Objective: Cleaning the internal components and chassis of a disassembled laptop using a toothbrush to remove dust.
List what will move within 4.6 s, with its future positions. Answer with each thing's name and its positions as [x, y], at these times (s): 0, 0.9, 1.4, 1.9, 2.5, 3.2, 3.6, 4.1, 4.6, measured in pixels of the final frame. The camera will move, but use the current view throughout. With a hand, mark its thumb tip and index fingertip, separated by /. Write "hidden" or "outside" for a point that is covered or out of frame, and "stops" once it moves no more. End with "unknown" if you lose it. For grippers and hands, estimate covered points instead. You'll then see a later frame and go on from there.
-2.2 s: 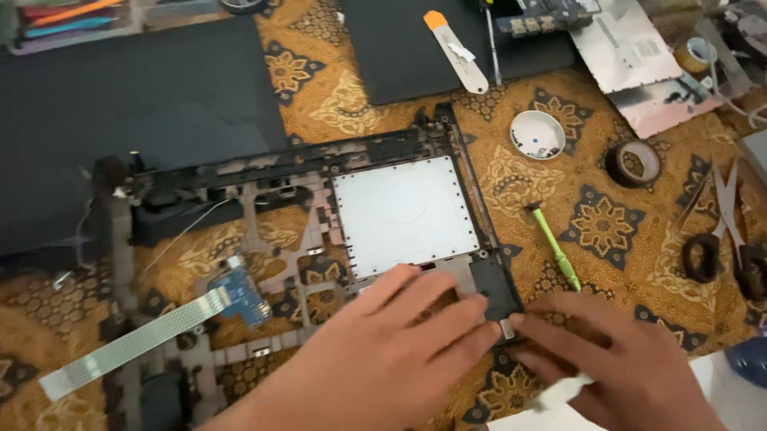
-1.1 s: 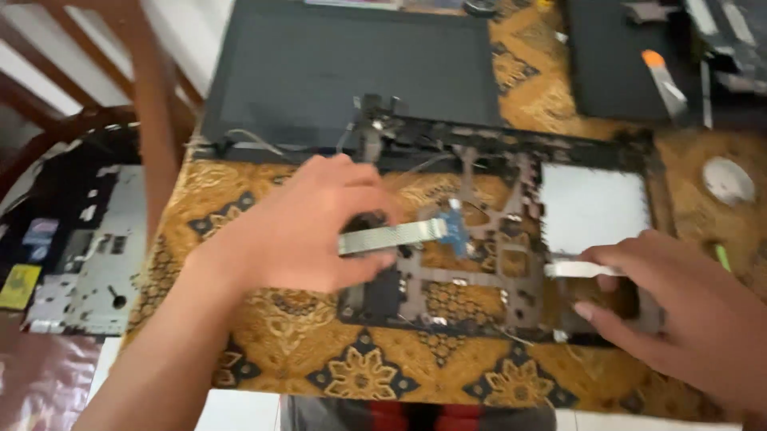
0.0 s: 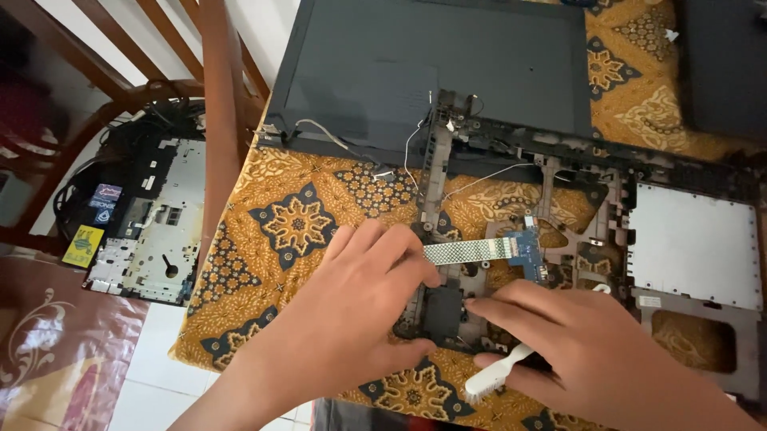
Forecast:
white toothbrush: [515, 357] [503, 338] [495, 317] [514, 311] [550, 414] [506, 336] [496, 335] [477, 355] [479, 341]
small black laptop speaker: [442, 312] [442, 312] [443, 300] [443, 308] [445, 354] [428, 369] [423, 370] [422, 372] [414, 373]
left hand: [433, 349]/[431, 281] [431, 349]/[439, 277] [428, 346]/[434, 284] [428, 345]/[446, 285] [436, 389]/[432, 332] [433, 402]/[432, 344] [428, 399]/[429, 343] [423, 403]/[427, 344] [422, 403]/[424, 345]
right hand: [501, 361]/[469, 306] [492, 344]/[460, 276] [468, 342]/[461, 280] [466, 329]/[471, 294] [480, 378]/[473, 370] [527, 342]/[495, 319] [525, 385]/[493, 337] outside/[462, 364] outside/[466, 347]

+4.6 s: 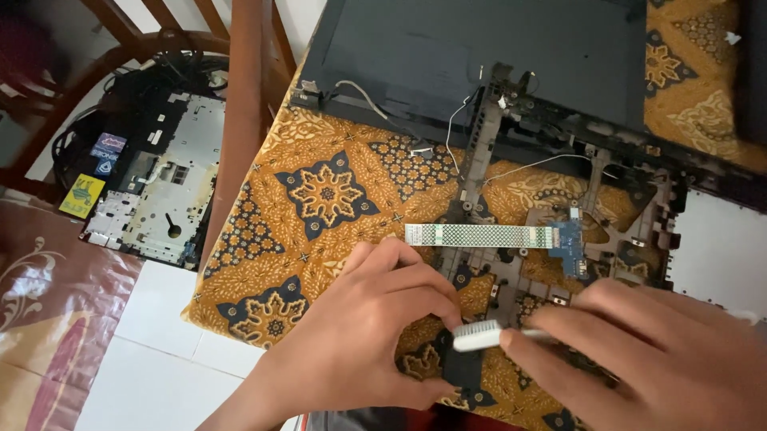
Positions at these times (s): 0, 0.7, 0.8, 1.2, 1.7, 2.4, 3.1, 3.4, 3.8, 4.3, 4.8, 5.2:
white toothbrush: [509, 335] [539, 313] [517, 334] [519, 328] [518, 342] [521, 348] [537, 327] [538, 287] [544, 297] [514, 301] [510, 350] [503, 353]
small black laptop speaker: [461, 363] [465, 360] [467, 362] [466, 361] [463, 359] [465, 362] [463, 358] [464, 355] [466, 354] [474, 349] [471, 344] [467, 345]
left hand: [454, 394]/[459, 334] [453, 392]/[460, 334] [454, 393]/[461, 332] [454, 391]/[461, 332] [454, 390]/[462, 332] [454, 393]/[462, 334] [451, 386]/[460, 330] [453, 387]/[463, 329] [455, 382]/[464, 328] [457, 375]/[469, 326] [459, 380]/[460, 321] [453, 380]/[458, 324]
right hand: outside/[498, 340] [585, 359]/[551, 324] [567, 360]/[535, 335] [561, 352]/[532, 338] [555, 366]/[528, 348] [546, 417]/[511, 350] [571, 368]/[540, 344] [573, 352]/[531, 310] [592, 336]/[549, 296] [554, 326]/[522, 294] [540, 370]/[514, 347] [538, 350]/[518, 342]

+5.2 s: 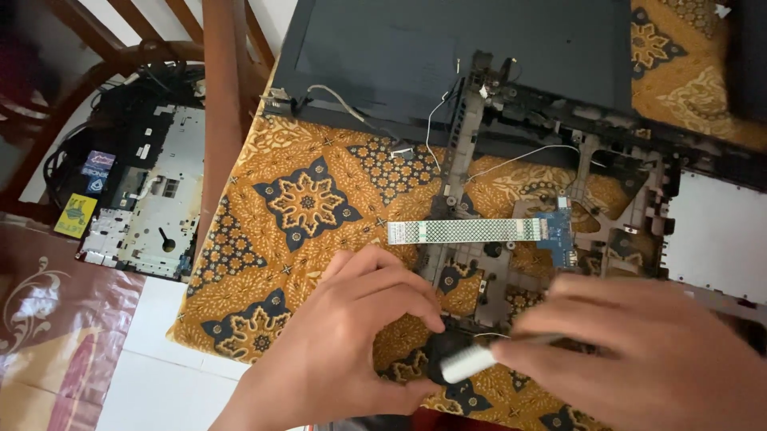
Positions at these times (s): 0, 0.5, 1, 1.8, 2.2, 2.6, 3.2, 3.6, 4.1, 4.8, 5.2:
white toothbrush: [491, 356] [479, 345] [488, 340] [490, 334] [490, 335] [499, 336] [489, 329] [491, 338] [522, 322] [516, 307] [512, 341]
right hand: [527, 350]/[506, 343] [498, 417]/[484, 341] [515, 404]/[486, 340] [530, 343]/[504, 334] [529, 339]/[506, 335] [537, 334]/[517, 336] [530, 342]/[498, 328] [530, 339]/[509, 335] [569, 339]/[536, 323] [554, 327]/[531, 316] [549, 339]/[521, 331]

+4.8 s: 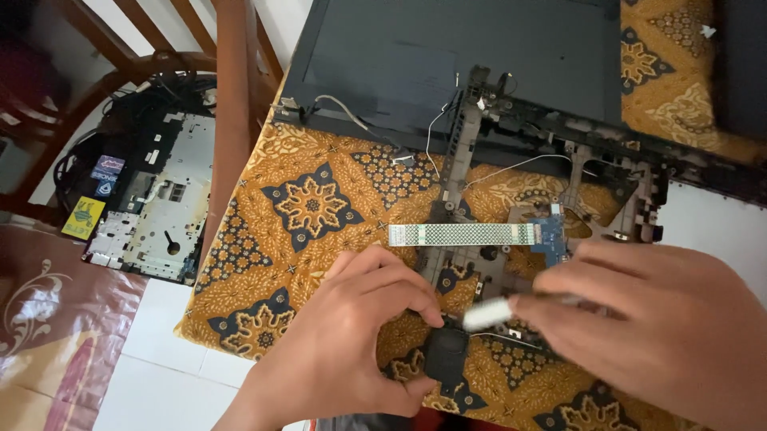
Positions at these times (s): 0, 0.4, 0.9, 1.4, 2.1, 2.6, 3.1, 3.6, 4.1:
white toothbrush: [509, 309] [505, 341] [504, 298] [489, 337] [492, 334] [521, 303] [512, 339] [513, 327] [524, 274]
left hand: [434, 386]/[440, 326] [436, 387]/[441, 328] [437, 396]/[445, 331] stops
right hand: [546, 328]/[523, 317] [540, 339]/[514, 331] [526, 314]/[509, 309] [510, 340]/[494, 336] [519, 340]/[500, 333] [541, 318]/[523, 317] [540, 328]/[530, 335] [536, 328]/[523, 328] [555, 287]/[545, 289]

